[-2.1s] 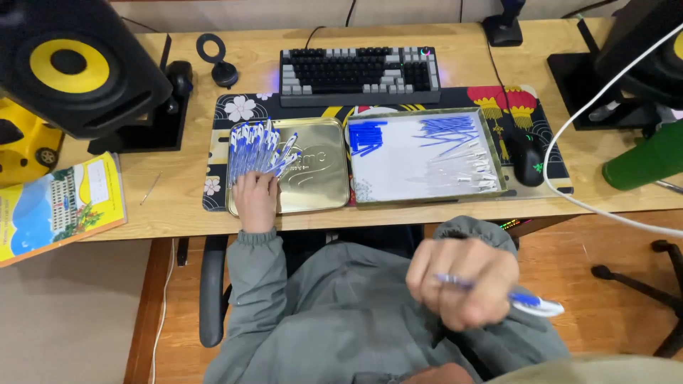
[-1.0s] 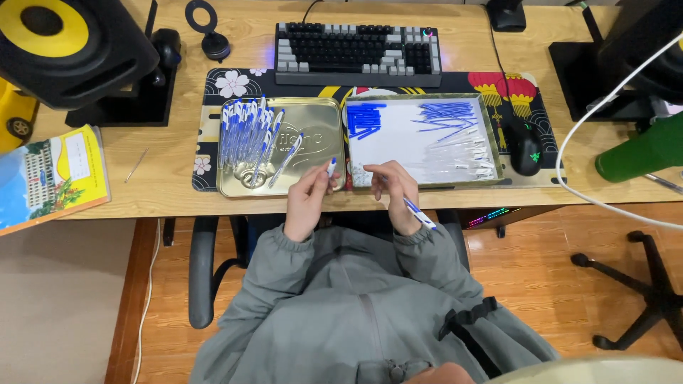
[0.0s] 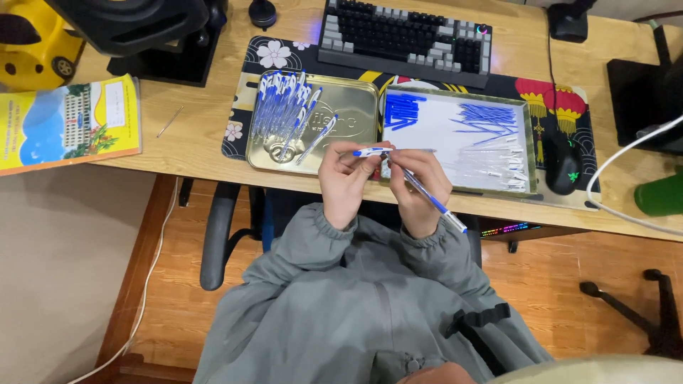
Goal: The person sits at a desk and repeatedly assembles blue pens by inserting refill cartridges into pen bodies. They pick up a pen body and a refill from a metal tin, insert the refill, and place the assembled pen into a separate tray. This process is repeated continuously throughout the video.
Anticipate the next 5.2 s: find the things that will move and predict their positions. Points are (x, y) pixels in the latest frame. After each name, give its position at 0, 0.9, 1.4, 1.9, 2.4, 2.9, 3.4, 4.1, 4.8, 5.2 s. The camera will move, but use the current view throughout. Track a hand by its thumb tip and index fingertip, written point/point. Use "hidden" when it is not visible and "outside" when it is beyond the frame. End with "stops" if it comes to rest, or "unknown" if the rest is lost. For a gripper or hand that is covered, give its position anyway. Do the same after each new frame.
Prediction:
blue and white pen: (432, 198) (406, 204) (437, 119) (460, 111) (427, 144) (433, 145) (409, 182) (508, 125) (435, 177) (433, 178)
clear pen body with white clip: (388, 151) (385, 174) (342, 142) (346, 140) (355, 154) (364, 154) (399, 153) (512, 73) (413, 165) (410, 151)
thin blue ink refill: hidden hidden hidden hidden hidden hidden hidden (393, 145) (370, 124) (399, 149)
short blue pen plunger: hidden hidden (417, 100) (402, 127) (402, 127) (402, 127) (402, 127) hidden hidden hidden
left hand: (379, 157)/(363, 148) (390, 166)/(390, 158) (343, 141)/(345, 132) (349, 142)/(348, 132) (349, 145)/(342, 130) (349, 143)/(342, 133) (368, 146)/(366, 151) (382, 165)/(385, 164) (361, 151)/(365, 150) (385, 170)/(388, 167)
right hand: (393, 159)/(394, 155) (384, 175)/(386, 165) (423, 98)/(426, 94) (444, 92)/(441, 92) (417, 133)/(417, 128) (423, 135)/(423, 132) (388, 155)/(385, 136) (497, 72)/(475, 61) (409, 168)/(406, 166) (392, 151)/(391, 151)

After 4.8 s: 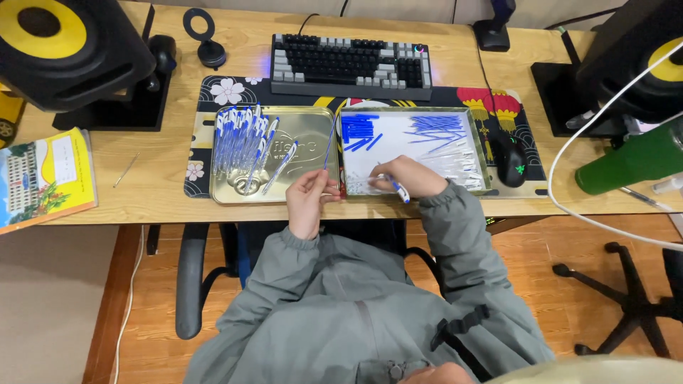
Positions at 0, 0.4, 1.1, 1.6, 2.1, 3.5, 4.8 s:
blue and white pen: (398, 188) (395, 189) (478, 167) (488, 190) (473, 197) (384, 220) (372, 159)
clear pen body with white clip: (376, 179) (369, 167) (458, 155) (452, 177) hidden hidden hidden
clear pen body with white clip: (282, 166) (282, 166) (282, 166) (282, 166) (291, 156) (343, 189) (336, 190)
thin blue ink refill: (330, 146) (360, 167) hidden hidden hidden hidden hidden
short blue pen plunger: hidden hidden hidden hidden hidden (326, 186) (357, 138)
left hand: (325, 172)/(329, 171) (350, 187)/(354, 184) (275, 159)/(277, 153) (277, 161)/(272, 155) (291, 164)/(282, 162) (343, 193)/(335, 181) (338, 191)/(335, 182)
right hand: (373, 183)/(370, 181) (353, 169)/(352, 169) (459, 158)/(455, 152) (467, 187)/(466, 175) (453, 167)/(451, 163) (356, 199)/(355, 191) (360, 134)/(359, 136)

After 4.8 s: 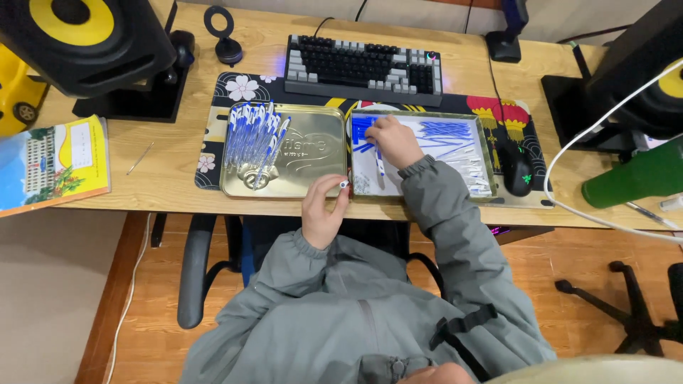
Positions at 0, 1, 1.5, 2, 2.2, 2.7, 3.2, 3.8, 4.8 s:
blue and white pen: (379, 160) (382, 194) (439, 141) (430, 163) (400, 184) (395, 191) (450, 145) (479, 177) (413, 195)
clear pen body with white clip: (345, 183) (367, 159) (431, 104) (397, 134) (378, 178) (366, 169) (448, 136) (458, 169) hidden
clear pen body with white clip: (274, 149) (274, 149) (274, 149) (274, 149) (274, 149) (274, 149) (274, 149) (274, 149) (337, 169)
thin blue ink refill: hidden hidden (368, 164) (356, 164) (332, 149) (349, 153) (434, 132) hidden hidden
left hand: (345, 186)/(343, 178) (342, 180)/(346, 172) (350, 186)/(355, 178) (345, 182)/(350, 176) (327, 174)/(331, 168) (346, 185)/(349, 179) (330, 177)/(336, 167) (299, 158)/(303, 150) (313, 190)/(329, 170)
right hand: (369, 135)/(368, 137) (357, 167)/(355, 158) (421, 104)/(410, 105) (389, 134)/(386, 133) (375, 184)/(371, 182) (357, 174)/(350, 161) (447, 138)/(444, 134) (458, 174)/(454, 164) (389, 176)/(385, 159)

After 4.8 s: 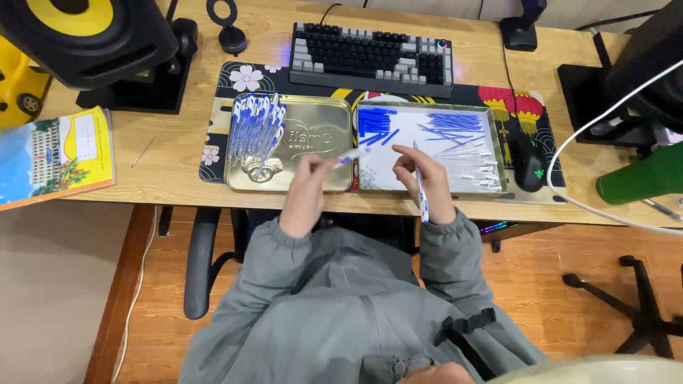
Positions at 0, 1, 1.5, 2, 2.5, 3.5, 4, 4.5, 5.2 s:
blue and white pen: (422, 188) (392, 223) (395, 221) (403, 223) (397, 220) (410, 216) (436, 179) (401, 154) (384, 154)
clear pen body with white clip: (344, 160) (353, 180) (352, 179) (353, 187) (364, 194) (350, 187) hidden hidden hidden
short blue pen plunger: hidden (330, 169) (333, 177) (348, 188) (369, 198) (367, 188) (404, 152) (379, 145) hidden
left hand: (318, 181)/(335, 161) (345, 180)/(339, 163) (346, 179)/(341, 167) (354, 183)/(353, 174) (359, 187)/(369, 182) (364, 191)/(360, 183) (335, 172)/(340, 165) stops
right hand: (397, 168)/(393, 150) (365, 194)/(367, 183) (360, 189)/(360, 183) (377, 187)/(365, 177) (376, 203)/(372, 198) (371, 189)/(369, 185) (414, 155)/(413, 151) (386, 142)/(386, 139) (377, 144)/(382, 138)

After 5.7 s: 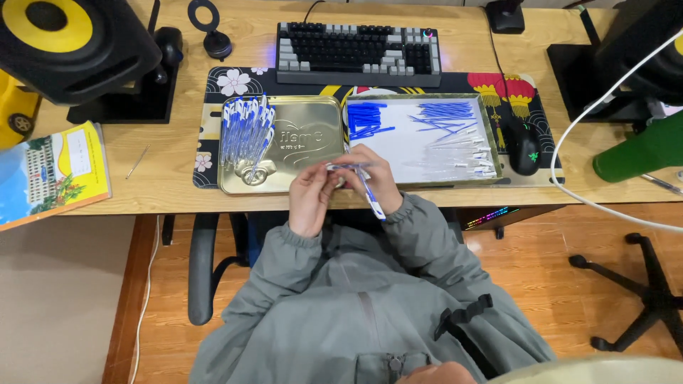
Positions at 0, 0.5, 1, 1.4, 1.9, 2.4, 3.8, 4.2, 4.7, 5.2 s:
blue and white pen: (369, 193) (411, 159) (396, 175) (390, 166) (396, 170) (446, 122) (410, 200) (416, 201) (393, 210) (395, 209)
clear pen body with white clip: (348, 166) (395, 114) (363, 140) (362, 159) (360, 151) hidden hidden hidden hidden hidden
clear pen body with white clip: hidden hidden hidden hidden hidden hidden (371, 188) (357, 182) (344, 167) (347, 168)
thin blue ink refill: hidden (361, 162) (351, 162) (317, 143) (307, 148) (428, 109) hidden hidden hidden hidden
left hand: (323, 167)/(328, 163) (349, 179)/(352, 172) (344, 175)/(348, 168) (318, 164)/(321, 157) (320, 165)/(318, 159) (291, 154)/(290, 144) (364, 191)/(370, 183) (351, 185)/(355, 175) (339, 169)/(337, 158) (341, 170)/(339, 163)
right hand: (336, 170)/(334, 159) (383, 119)/(377, 123) (350, 151)/(350, 151) (367, 163)/(368, 168) (360, 157)/(355, 151) (439, 113)/(436, 114) (378, 183)/(376, 179) (398, 172)/(374, 168) (358, 181)/(358, 175) (359, 179)/(356, 174)

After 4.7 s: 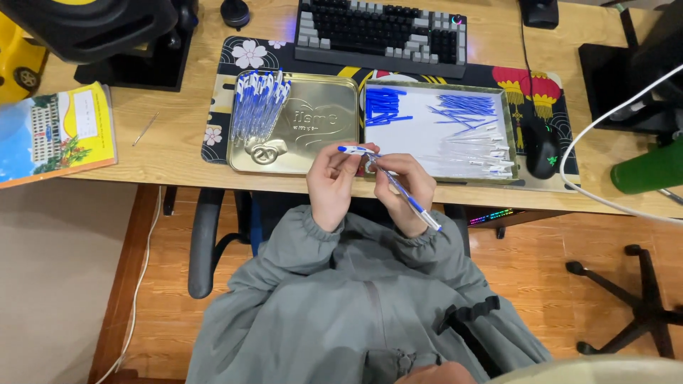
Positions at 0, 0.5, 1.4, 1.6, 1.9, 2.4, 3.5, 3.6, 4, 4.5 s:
blue and white pen: (412, 202) (414, 201) (406, 139) (394, 126) (386, 121) (387, 186) (459, 155) (489, 137) (424, 169) (406, 170)
clear pen body with white clip: (365, 153) (369, 154) (337, 151) (341, 149) (337, 147) (354, 161) (440, 98) (477, 86) (398, 128) (385, 161)
thin blue ink refill: hidden hidden hidden hidden hidden hidden (390, 150) (390, 148) (378, 156) (318, 109)
short blue pen plunger: (341, 148) (345, 152) (383, 111) (380, 103) (377, 100) hidden hidden hidden hidden hidden
left hand: (360, 154)/(358, 143) (362, 156)/(360, 148) (337, 151)/(339, 142) (341, 151)/(344, 141) (338, 150)/(339, 137) (331, 146)/(330, 138) (376, 175)/(376, 170) (375, 175)/(376, 170) (372, 172)/(372, 167) (325, 141)/(329, 140)
right hand: (378, 169)/(379, 162) (380, 167)/(378, 161) (390, 113)/(391, 109) (385, 102)/(382, 100) (380, 103)/(378, 97) (359, 158)/(355, 141) (437, 98)/(417, 93) (477, 87)/(454, 76) (379, 137)/(385, 142) (384, 165)/(385, 167)

